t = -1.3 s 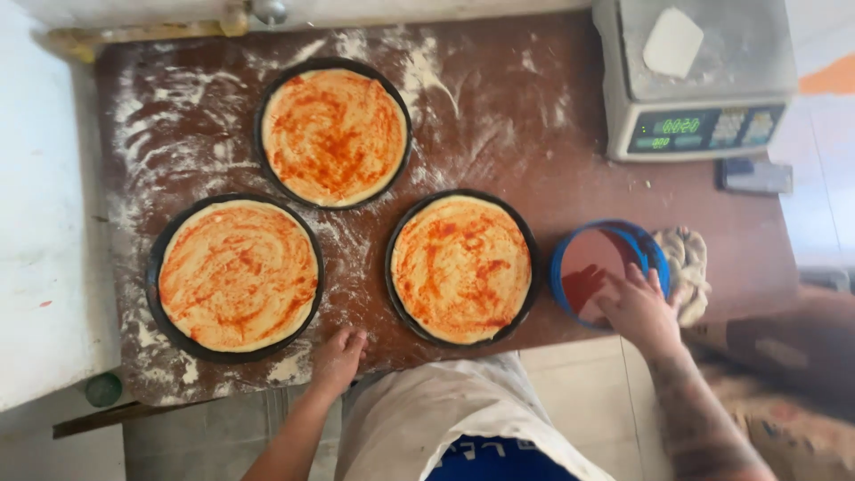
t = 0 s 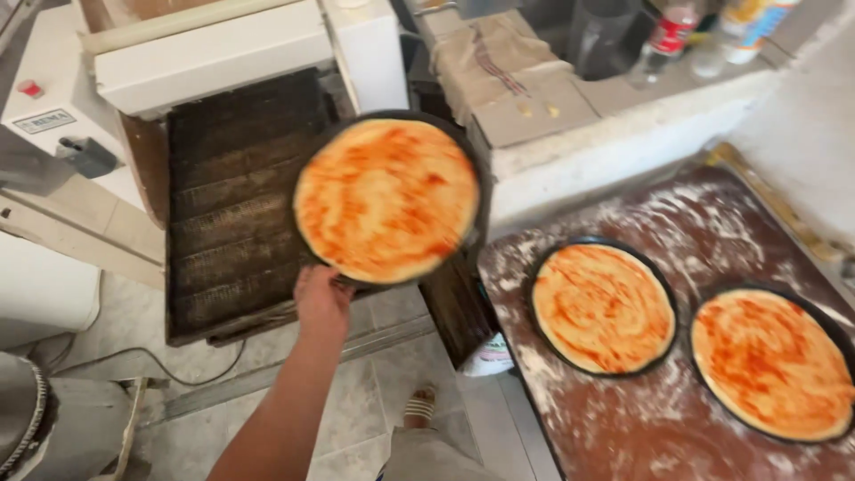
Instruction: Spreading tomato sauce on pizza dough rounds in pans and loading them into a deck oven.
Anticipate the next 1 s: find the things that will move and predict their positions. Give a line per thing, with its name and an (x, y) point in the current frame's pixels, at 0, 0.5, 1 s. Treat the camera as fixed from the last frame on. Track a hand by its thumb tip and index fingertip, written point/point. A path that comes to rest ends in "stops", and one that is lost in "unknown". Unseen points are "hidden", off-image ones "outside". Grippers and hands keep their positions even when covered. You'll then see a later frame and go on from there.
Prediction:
round black pan with sauced pizza dough: (389, 199) (221, 142) hidden
left hand: (340, 263)/(325, 270) (236, 180)/(231, 181) (258, 200)/(266, 213)

